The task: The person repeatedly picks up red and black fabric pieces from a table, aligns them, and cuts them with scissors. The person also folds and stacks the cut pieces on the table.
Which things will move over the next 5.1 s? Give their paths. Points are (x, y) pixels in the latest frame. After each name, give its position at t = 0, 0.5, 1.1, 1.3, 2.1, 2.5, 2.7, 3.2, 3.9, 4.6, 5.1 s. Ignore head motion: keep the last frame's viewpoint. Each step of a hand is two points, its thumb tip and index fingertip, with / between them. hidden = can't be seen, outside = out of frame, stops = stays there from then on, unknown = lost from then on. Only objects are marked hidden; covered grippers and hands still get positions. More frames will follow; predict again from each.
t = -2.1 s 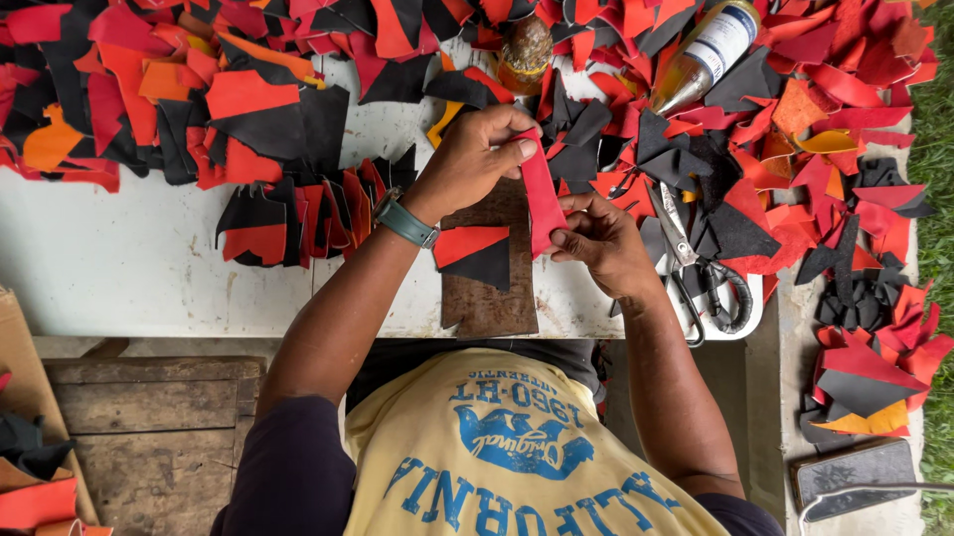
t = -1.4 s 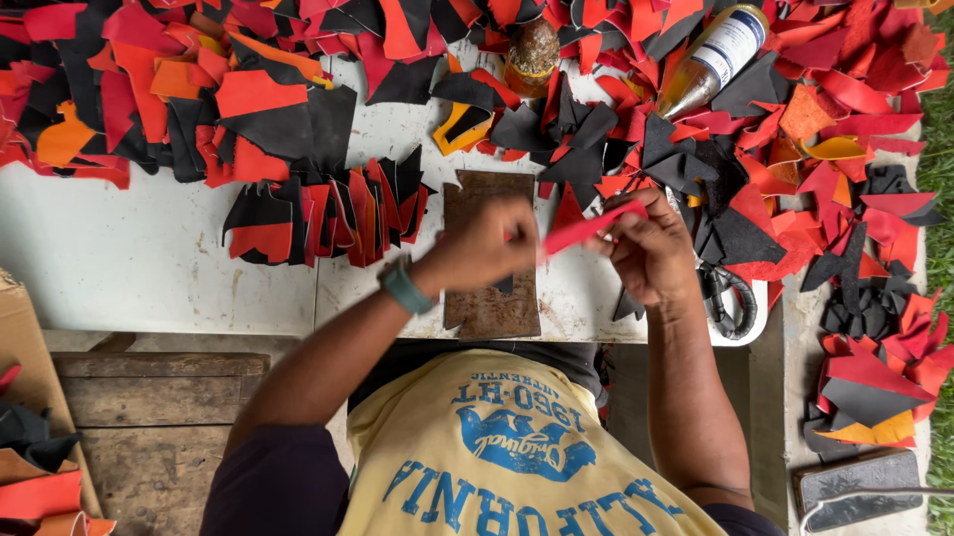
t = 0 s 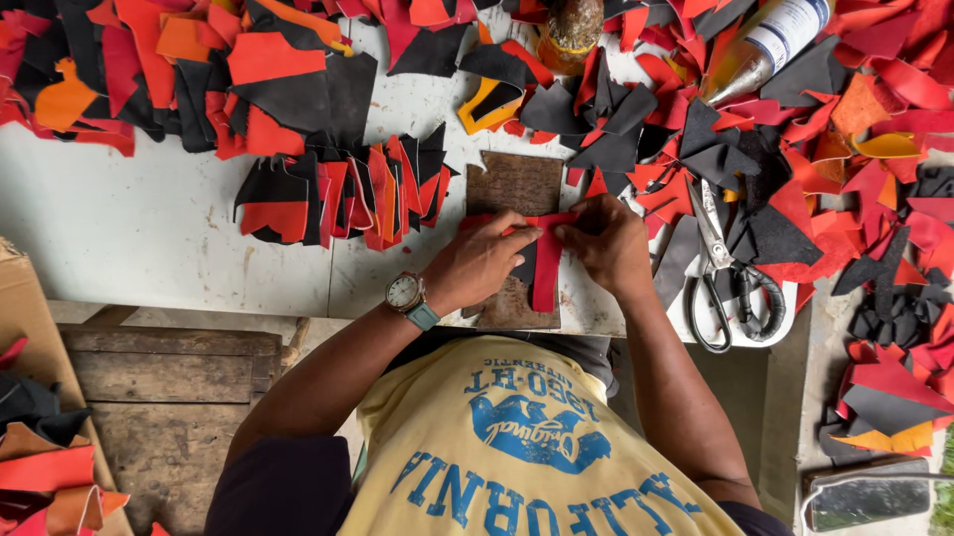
crimson fabric strip: (549, 259) (548, 256) (552, 233) (559, 230) (557, 236) (562, 240) (564, 238) (646, 125) stops
orange-red and black fabric patch: (504, 246) (501, 240) (532, 254) (542, 258) (537, 257) (538, 256) (532, 253) (507, 244) stops
bunch of red, orange and black scraps: (787, 226) (787, 226) (787, 226) (787, 226) (787, 226) (787, 226) (800, 230) (809, 197) (820, 115) (747, 139) hidden
left hand: (520, 263)/(535, 237) (506, 266)/(535, 233) (556, 243)/(547, 212) (557, 249)/(555, 201) (578, 226)/(575, 182) (585, 241)/(577, 193) (587, 234)/(577, 191) (654, 106)/(643, 94) (601, 336)/(616, 297) (598, 334)/(609, 299) (592, 339)/(604, 307)
right hand: (558, 231)/(579, 217) (540, 312)/(542, 283) (565, 290)/(569, 279) (574, 303)/(593, 279) (568, 343)/(580, 321) (790, 273)/(892, 261) (766, 263)/(869, 245) (766, 224)/(882, 186) (895, 159)/outside (787, 134)/(832, 144) (742, 137)/(766, 110)

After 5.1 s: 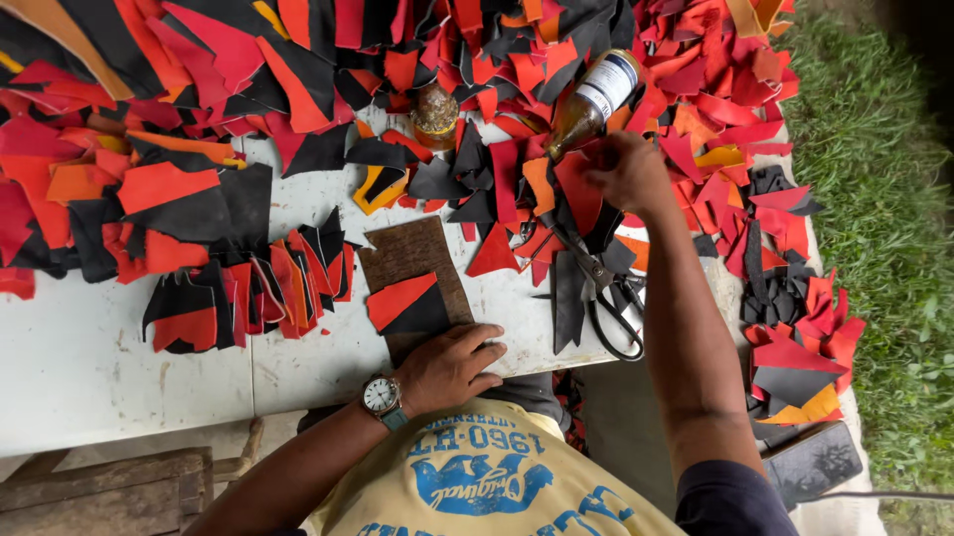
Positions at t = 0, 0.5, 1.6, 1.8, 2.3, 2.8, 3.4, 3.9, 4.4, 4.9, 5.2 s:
wide pointed red fabric scrap: (580, 189) (637, 141) (497, 304) (506, 309) (507, 319) (503, 324) (501, 334) (663, 300) (744, 287) stops
left hand: (498, 383)/(502, 350) (499, 386)/(503, 354) (484, 311)/(482, 281) (503, 316)/(490, 284) (512, 328)/(501, 287) (516, 324)/(511, 295) (521, 332)/(514, 306) (519, 309)/(517, 256) (455, 309)/(447, 269) (425, 298)/(416, 269) (422, 301)/(414, 270)
right hand: (588, 177)/(601, 152) (668, 128)/(681, 123) (514, 316)/(509, 279) (529, 318)/(531, 282) (537, 327)/(542, 299) (529, 334)/(545, 313) (537, 347)/(547, 336) (700, 322)/(713, 307) (771, 251)/(788, 245) (669, 108)/(720, 79) (637, 129)/(680, 65)

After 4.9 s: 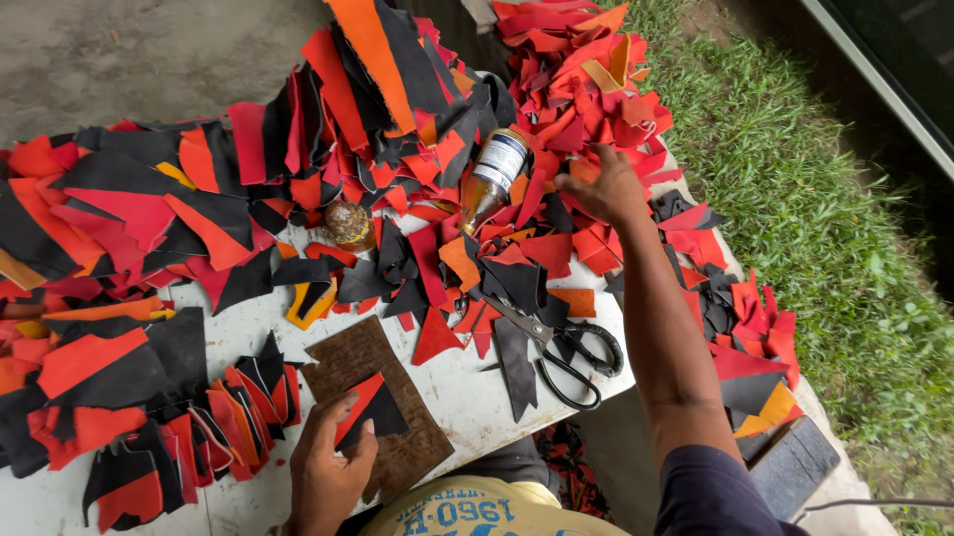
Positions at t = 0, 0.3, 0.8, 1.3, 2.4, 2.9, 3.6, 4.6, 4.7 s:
orange-red and black fabric patch: (370, 409) (368, 408) (360, 411) (358, 413) (360, 416) (363, 414) (360, 421) (351, 424) (351, 426)
orange-red rectangular fabric strip: hidden hidden hidden hidden hidden hidden (588, 219) (429, 344) (423, 353)
small black fabric scrap: hidden hidden (525, 185) (525, 185) (607, 175) (574, 244) hidden hidden hidden
left hand: (368, 423)/(351, 396) (365, 426)/(349, 397) (357, 431)/(343, 405) (349, 444)/(338, 420) (350, 445)/(339, 420) (350, 438)/(340, 412) (330, 440)/(316, 420) (386, 452)/(380, 408) (396, 450)/(382, 410)
right hand: (560, 179)/(598, 143) (539, 201)/(559, 140) (563, 239)/(559, 173) (563, 240)/(534, 171) (632, 174)/(613, 169) (574, 248)/(573, 215) (601, 226)/(615, 196) (450, 379)/(449, 364) (442, 386)/(443, 374)

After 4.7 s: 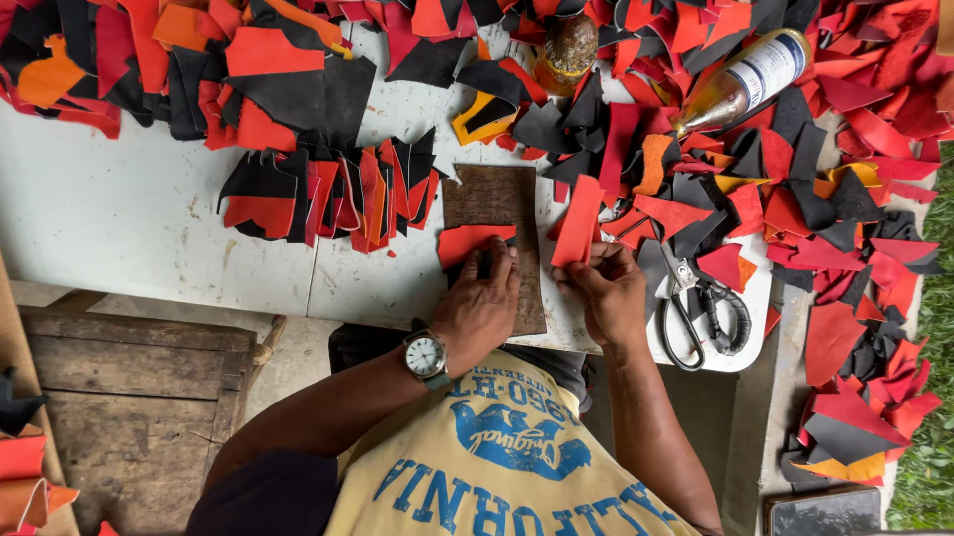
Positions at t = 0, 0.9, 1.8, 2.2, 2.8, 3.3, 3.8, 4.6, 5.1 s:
orange-red and black fabric patch: (477, 250) (477, 257) (495, 253) (495, 254) (502, 259) (505, 297) (297, 299) (241, 208) (241, 208)
orange-red rectangular fabric strip: (577, 222) (606, 222) (533, 254) (529, 257) (529, 260) (533, 276) (330, 256) hidden hidden
left hand: (506, 294)/(509, 253) (507, 366)/(509, 358) (496, 279)/(507, 240) (497, 281)/(511, 245) (499, 260)/(503, 220) (507, 275)/(503, 263) (310, 271)/(318, 222) (236, 70)/(204, 58) outside
right hand: (578, 262)/(584, 252) (595, 265)/(605, 260) (547, 282)/(562, 282) (582, 260)/(574, 262) (542, 277)/(554, 255) (548, 290)/(539, 274) (530, 300)/(517, 283) (521, 290)/(519, 272) (540, 311)/(540, 293)

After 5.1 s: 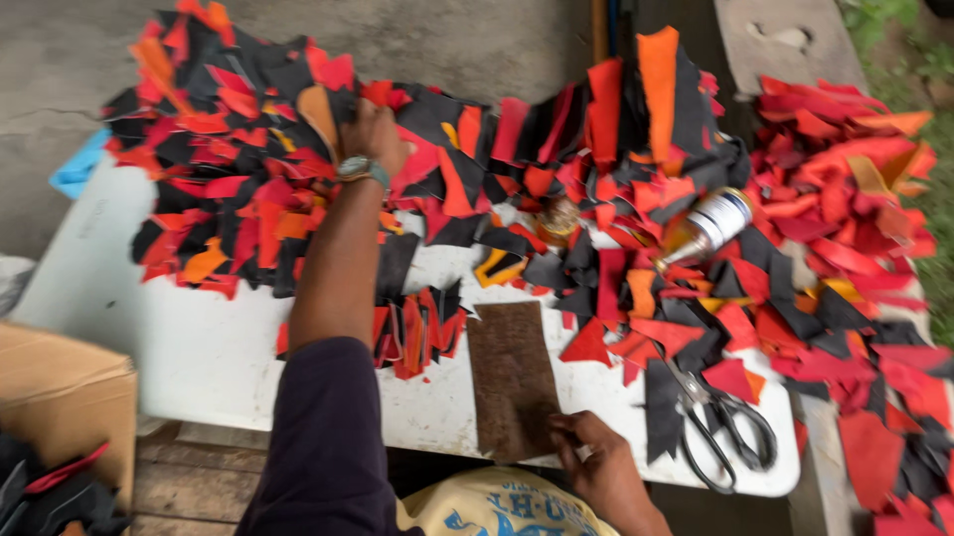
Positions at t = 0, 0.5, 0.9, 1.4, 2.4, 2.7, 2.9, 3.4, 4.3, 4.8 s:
crimson and black fabric patch: hidden hidden hidden (511, 364) (512, 381) (511, 380) (569, 348) (545, 390) (574, 416) (585, 428)
black-handled scissors: (695, 393) (695, 393) (701, 406) (733, 441) (745, 441) (745, 444) (754, 437) (658, 393) (644, 485) (647, 495)
left hand: (416, 143)/(387, 109) (416, 98)/(393, 77) (378, 79)/(372, 81) (530, 348)/(537, 335) (528, 367)/(528, 355) (528, 369)/(527, 357) (544, 335)/(545, 313) (532, 369)/(541, 354) (602, 393)/(614, 350) (611, 407)/(621, 364)
right hand: (557, 437)/(555, 419) (723, 483)/(751, 451) (720, 475)/(751, 442) (747, 505)/(748, 486) (723, 486)/(705, 475) (720, 487)/(706, 477) (701, 488)/(700, 465) (608, 438)/(616, 428) outside/(624, 529) outside

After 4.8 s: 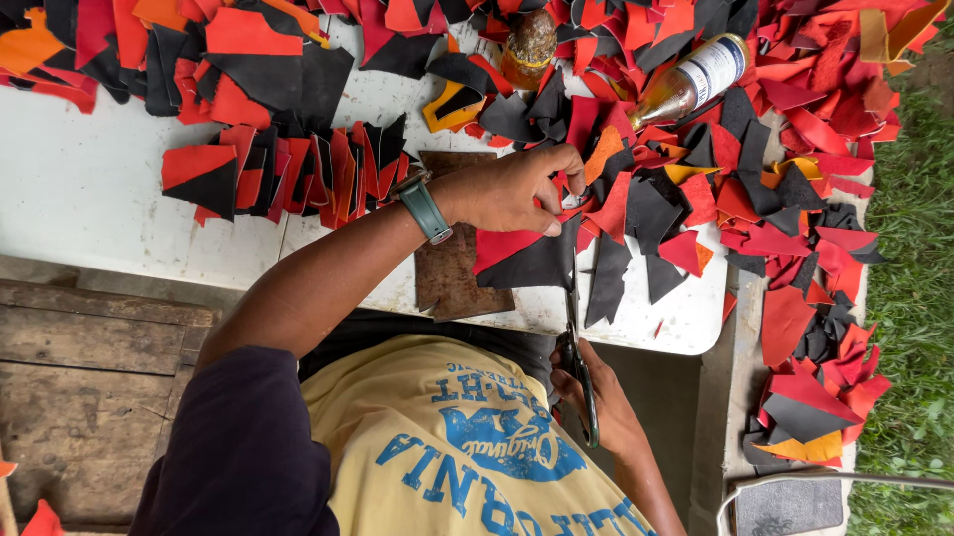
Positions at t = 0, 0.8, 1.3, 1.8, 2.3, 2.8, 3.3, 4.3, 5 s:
crimson and black fabric patch: (522, 253) (522, 259) (585, 226) (593, 176) (598, 185) (593, 186) (565, 206) (544, 220) (494, 220)
black-handled scissors: (572, 325) (571, 324) (601, 306) (593, 305) (598, 299) (586, 300) (583, 294) (571, 292) (619, 290)
left hand: (552, 232)/(570, 185) (552, 237)/(569, 196) (531, 272)/(525, 197) (610, 238)/(615, 196) (621, 249)/(627, 206) (619, 244)/(623, 202) (590, 268)/(599, 228) (576, 277)/(589, 240) (527, 270)/(528, 228)
right hand: (560, 382)/(555, 364) (551, 369)/(556, 379) (566, 353)/(566, 365) (551, 343)/(551, 334) (558, 334)/(559, 319) (552, 322)/(551, 335) (548, 329)/(546, 319) (539, 318)/(534, 313) (585, 308)/(587, 325)

